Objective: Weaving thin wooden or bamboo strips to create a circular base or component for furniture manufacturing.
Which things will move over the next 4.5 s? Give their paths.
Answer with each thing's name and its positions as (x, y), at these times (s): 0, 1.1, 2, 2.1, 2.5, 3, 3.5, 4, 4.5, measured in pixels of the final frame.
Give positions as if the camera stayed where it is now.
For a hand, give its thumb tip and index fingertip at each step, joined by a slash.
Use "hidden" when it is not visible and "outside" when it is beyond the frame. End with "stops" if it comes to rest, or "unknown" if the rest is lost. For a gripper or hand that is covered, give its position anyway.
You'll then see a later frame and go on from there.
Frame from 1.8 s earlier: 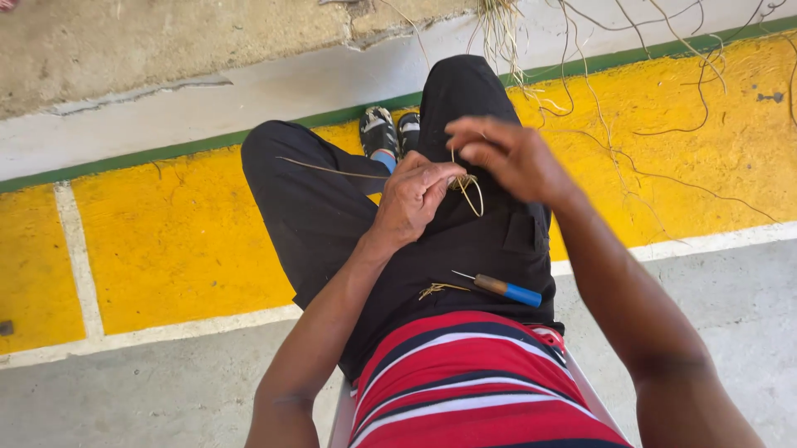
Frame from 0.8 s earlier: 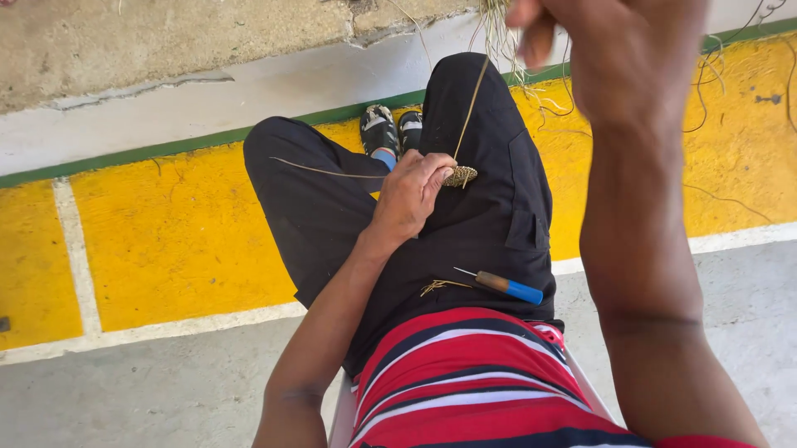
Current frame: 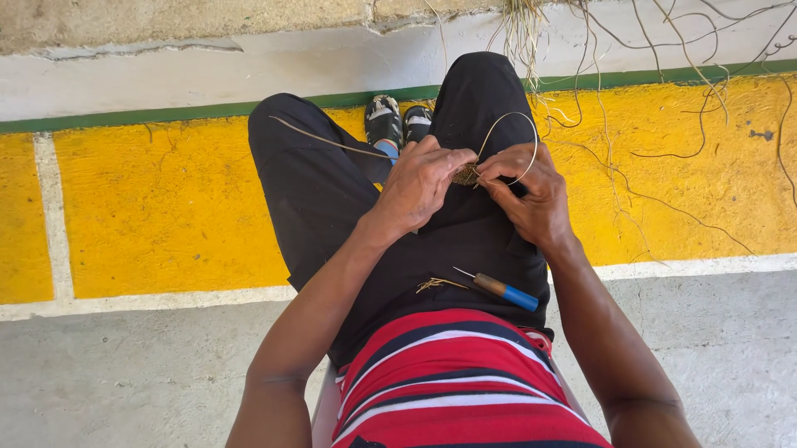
thin weaving strip: (517, 115) (520, 130) (486, 188) (470, 161) (489, 153) (486, 145) (485, 195) (469, 152) hidden
left hand: (457, 172)/(474, 154) (459, 172)/(476, 156) (460, 191)/(483, 171) (459, 182)/(474, 163) (455, 172)/(463, 162) (459, 170)/(462, 163) (457, 178)/(474, 165) (461, 179)/(478, 169) (457, 167)/(461, 152)
right hand: (482, 186)/(485, 178) (477, 181)/(481, 173) (476, 138)/(475, 132) (487, 109)/(489, 108) (483, 181)/(483, 169) (478, 174)/(480, 163) (494, 175)/(488, 170) (466, 53)/(462, 66) unknown

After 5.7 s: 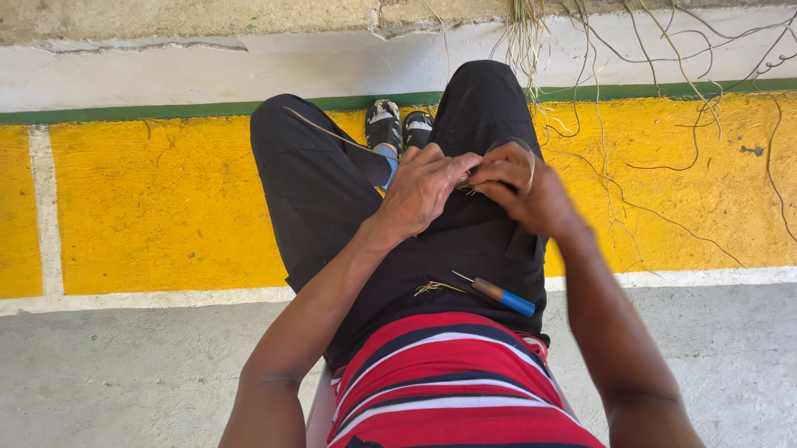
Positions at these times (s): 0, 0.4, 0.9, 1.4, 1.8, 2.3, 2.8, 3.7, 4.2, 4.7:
thin weaving strip: (526, 147) (521, 203) (473, 154) (473, 151) (488, 176) (494, 173) (478, 115) (517, 195) (502, 109) (513, 133)
left hand: (462, 180)/(480, 154) (460, 187)/(488, 162) (455, 178)/(470, 151) (455, 186)/(460, 178) (460, 181)/(463, 176) (464, 178)/(465, 173) (461, 180)/(466, 173) (462, 181)/(478, 171) stops
right hand: (482, 182)/(483, 172) (479, 160)/(475, 151) (476, 186)/(479, 177) (483, 189)/(481, 180) (479, 142)/(471, 143) (484, 153)/(475, 151) (488, 58)/(481, 51) (497, 166)/(498, 155) (501, 188)/(512, 173) (487, 188)/(490, 183)

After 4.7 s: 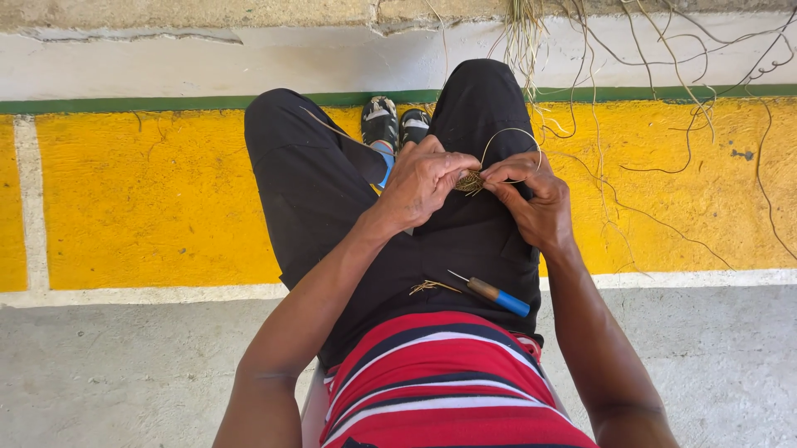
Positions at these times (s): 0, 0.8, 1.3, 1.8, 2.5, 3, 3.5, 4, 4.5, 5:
small round woven disc: (468, 182) (469, 181) (474, 190) (482, 194) (464, 187) (464, 189) (466, 183) (470, 186) (470, 190) (465, 181)
thin weaving strip: (513, 129) (509, 142) (517, 212) (510, 221) (477, 156) (481, 149) (481, 145) (486, 170) (516, 159) (511, 130)
left hand: (463, 174)/(478, 165) (467, 176)/(481, 158) (467, 186)/(482, 170) (468, 194)/(487, 171) (455, 186)/(449, 173) (456, 181)/(459, 176) (464, 176)/(465, 173) (469, 180)/(472, 172) (465, 177)/(474, 171) (459, 173)/(473, 167)
right hand: (485, 185)/(489, 180) (479, 186)/(486, 178) (489, 184)/(487, 175) (479, 182)/(471, 177) (474, 193)/(480, 185) (485, 189)/(483, 177) (502, 151)/(501, 147) (498, 128)/(489, 128) (589, 120)/(584, 111) (489, 187)/(493, 183)

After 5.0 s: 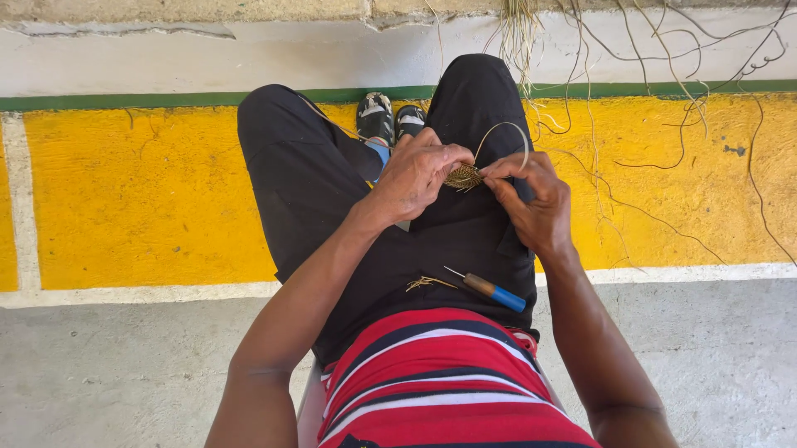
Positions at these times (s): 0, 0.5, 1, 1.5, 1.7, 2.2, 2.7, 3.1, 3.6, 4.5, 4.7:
thin weaving strip: (509, 123) (508, 123) (505, 199) (476, 141) (470, 147) (478, 139) (501, 139) (507, 139) (514, 128) (483, 214) (481, 205)
left hand: (456, 167)/(471, 161) (456, 167)/(472, 161) (456, 172)/(471, 164) (459, 178)/(474, 174) (456, 171)/(470, 166) (460, 181)/(476, 176) (458, 170)/(466, 166) (458, 172)/(474, 165) (458, 171)/(476, 161) (465, 183)/(475, 173) (463, 184)/(477, 175)
right hand: (488, 182)/(491, 177) (483, 174)/(486, 169) (489, 166)/(485, 156) (501, 99)/(496, 97) (494, 125)/(487, 98) (487, 92)/(480, 90) (554, 105)/(549, 88) (486, 188)/(489, 179) (488, 179)/(492, 176) (481, 167)/(475, 155) (482, 154)/(480, 148)

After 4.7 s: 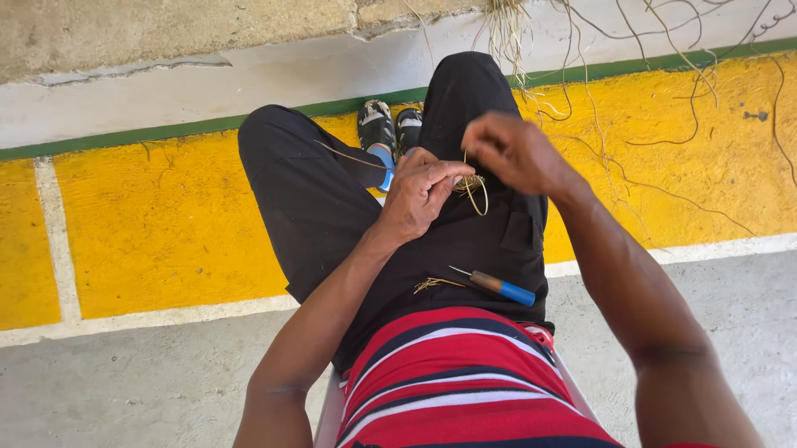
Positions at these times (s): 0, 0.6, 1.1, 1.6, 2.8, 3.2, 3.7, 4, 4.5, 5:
small round woven disc: (466, 182) (469, 176) (458, 174) (458, 180) (467, 175) (460, 178) (452, 182) (452, 171) stops
thin weaving strip: (479, 199) (477, 147) (472, 110) (488, 161) (499, 181) (512, 173) (510, 153) (514, 139) (507, 156) (501, 163)
blue-handled awl: (498, 286) (498, 286) (498, 286) (498, 286) (489, 224) (490, 208) (487, 199) (487, 188) (487, 200) (482, 207)
left hand: (458, 180)/(470, 170) (459, 175)/(473, 165) (448, 161)/(451, 152) (449, 167)/(455, 161) (459, 181)/(465, 166) (460, 181)/(464, 165) (475, 285)/(482, 256) (468, 338)/(471, 300) (462, 182)/(458, 161) (453, 182)/(455, 172)
right hand: (474, 148)/(473, 142) (480, 103)/(471, 107) (495, 57)/(485, 52) (486, 243)/(487, 222) (474, 220)/(470, 184) (474, 211)/(475, 176) (480, 210)/(473, 181) (480, 197)/(475, 166) (479, 204)/(475, 173) (471, 215)/(466, 183)

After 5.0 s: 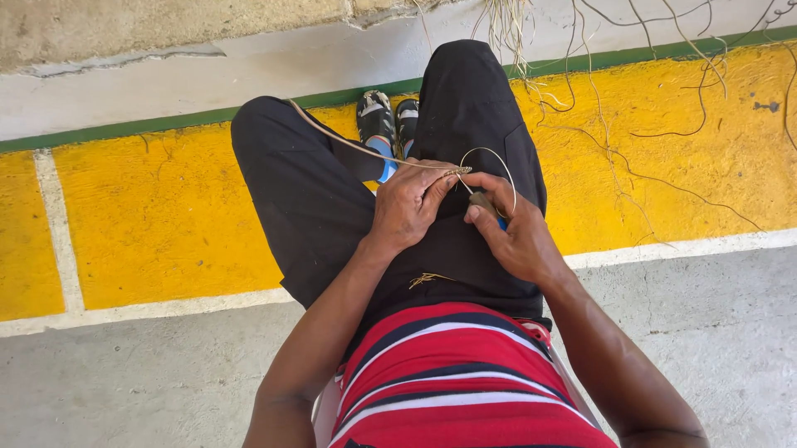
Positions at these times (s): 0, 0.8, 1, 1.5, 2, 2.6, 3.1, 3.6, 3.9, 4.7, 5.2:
small round woven disc: (453, 172) (455, 179) (455, 174) (455, 181) (451, 177) (454, 176) (451, 170) (448, 183) (447, 168) (438, 170) (437, 177)
thin weaving strip: (502, 159) (505, 164) (501, 161) (512, 162) (515, 158) (519, 159) (532, 151) (530, 157) (526, 152) (513, 148) (514, 156)
blue-handled awl: (483, 204) (482, 207) (483, 207) (480, 207) (486, 206) (486, 207) (491, 199) (481, 205) (480, 195) (465, 200) (463, 200)
left hand: (453, 179)/(456, 168) (455, 188)/(459, 176) (455, 183)/(455, 170) (458, 188)/(458, 173) (459, 185)/(458, 174) (454, 183)/(456, 166) (461, 181)/(460, 164) (453, 189)/(455, 177) (451, 180)/(451, 165) (437, 178)/(438, 165) (435, 186)/(439, 169)
right hand: (472, 212)/(467, 180) (473, 215)/(468, 187) (473, 213)/(467, 182) (475, 211)/(468, 187) (474, 212)/(470, 183) (471, 210)/(466, 179) (480, 206)/(475, 173) (473, 213)/(469, 182) (468, 202)/(462, 172) (456, 206)/(449, 173) (458, 206)/(451, 180)

